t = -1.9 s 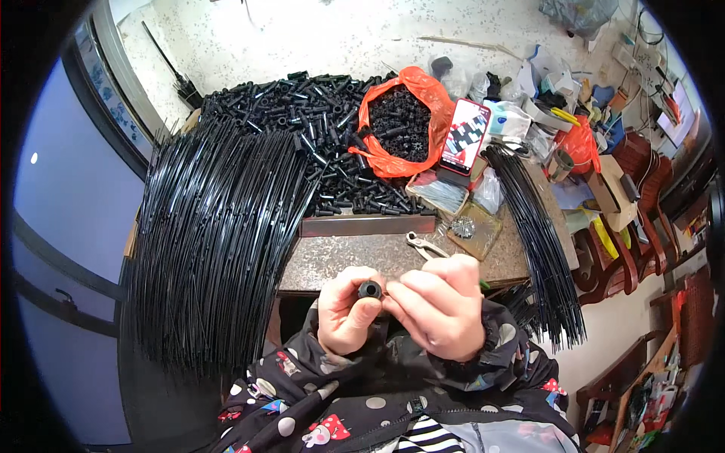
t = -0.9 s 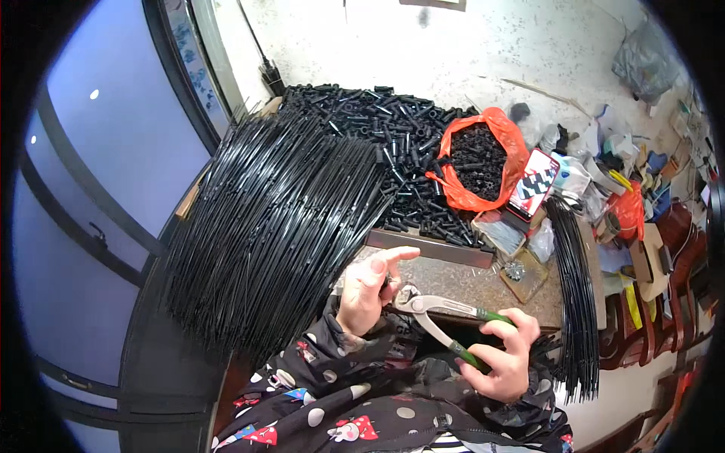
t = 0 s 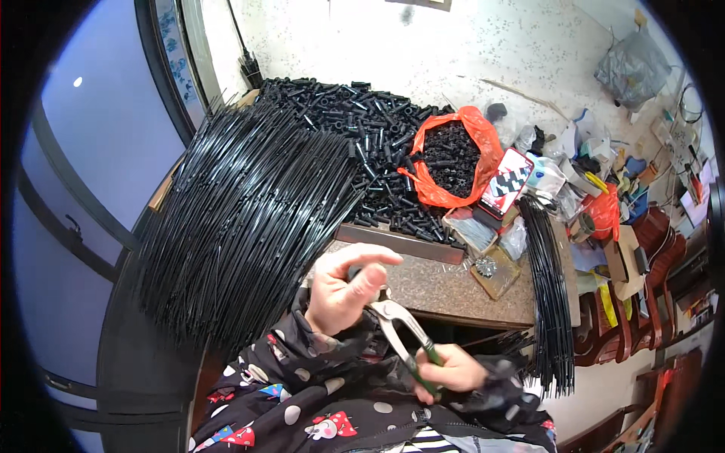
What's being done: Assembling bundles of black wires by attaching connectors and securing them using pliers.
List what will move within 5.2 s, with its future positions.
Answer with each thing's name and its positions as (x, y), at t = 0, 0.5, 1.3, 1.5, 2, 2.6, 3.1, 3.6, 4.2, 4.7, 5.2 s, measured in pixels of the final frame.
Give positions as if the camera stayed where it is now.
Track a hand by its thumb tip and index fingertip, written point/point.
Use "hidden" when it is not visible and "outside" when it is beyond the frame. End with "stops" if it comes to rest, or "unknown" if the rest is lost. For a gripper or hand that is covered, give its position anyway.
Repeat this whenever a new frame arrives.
green-handled pliers: (403, 337) (414, 342) (426, 338) (419, 338) (452, 264) (463, 266) (510, 253) (503, 272) (482, 268) (427, 338) (427, 328)
black wire bundle with connector: (357, 275) (369, 280) (379, 286) (380, 288) (349, 283) (365, 287) (411, 299) (412, 311) (385, 296) (382, 287) (376, 284)
left hand: (389, 279)/(401, 268) (415, 310)/(410, 272) (435, 320)/(424, 290) (431, 316)/(422, 295) (402, 307)/(391, 274) (412, 313)/(403, 286) (450, 328)/(448, 282) (454, 335)/(446, 284) (433, 332)/(431, 266) (432, 314)/(426, 278) (432, 303)/(421, 277)
right hand: (426, 390)/(423, 374) (435, 384)/(430, 387) (446, 380)/(423, 344) (430, 387)/(413, 371) (465, 314)/(466, 298) (487, 295)/(486, 283) (464, 294)/(476, 286) (440, 326)/(457, 311) (453, 332)/(459, 321) (453, 384)/(429, 354) (442, 363)/(433, 332)

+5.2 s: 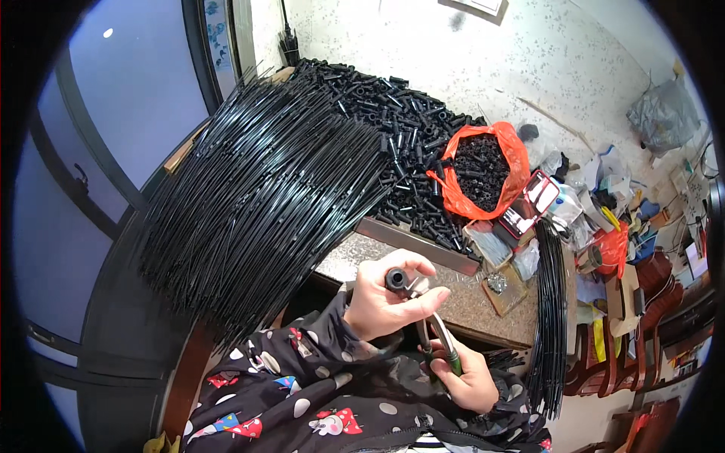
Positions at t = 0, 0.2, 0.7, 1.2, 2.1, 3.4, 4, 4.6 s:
green-handled pliers: (436, 332) (430, 329) (449, 289) (445, 287) (490, 312) stops
black wire bundle with connector: (395, 280) (386, 274) (366, 277) (317, 236) (273, 195) hidden hidden hidden
bunch of loose black wires: hidden hidden hidden hidden hidden (236, 148) (321, 36) (432, 175)
left hand: (448, 307)/(441, 280) (438, 304)/(434, 278) (405, 292)/(409, 275) (334, 258)/(357, 223) (298, 212)/(294, 209) (249, 176)/(236, 173) (366, 55)/(355, 66) (456, 209)/(461, 193)
right hand: (444, 369)/(440, 337) (435, 371)/(436, 333) (452, 325)/(467, 316) (439, 332)/(459, 309) (574, 327)/(576, 325) (443, 319)/(448, 303) (449, 319)/(448, 303) (425, 326)/(447, 284)

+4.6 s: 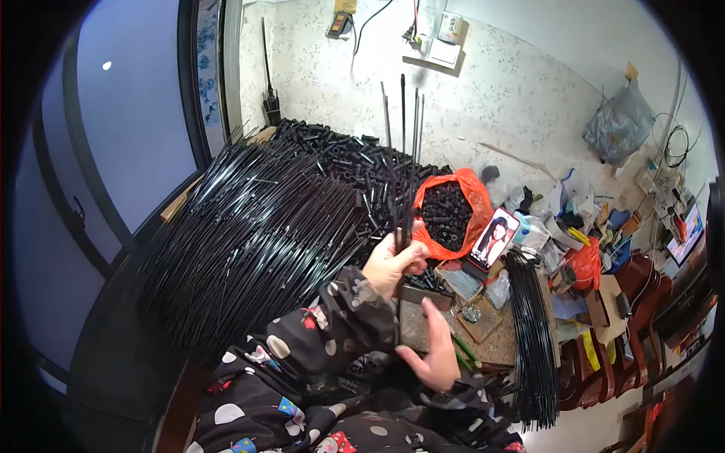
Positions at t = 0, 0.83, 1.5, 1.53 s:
bunch of loose black wires: (402, 226) (447, 262) (424, 267) (424, 268)
left hand: (425, 255)/(429, 240) (240, 247)/(235, 240) (213, 203)/(211, 207) (216, 199)/(216, 203)
right hand: (407, 362)/(424, 322) (438, 341)/(428, 334) (420, 352)/(411, 347) (420, 351)/(412, 345)

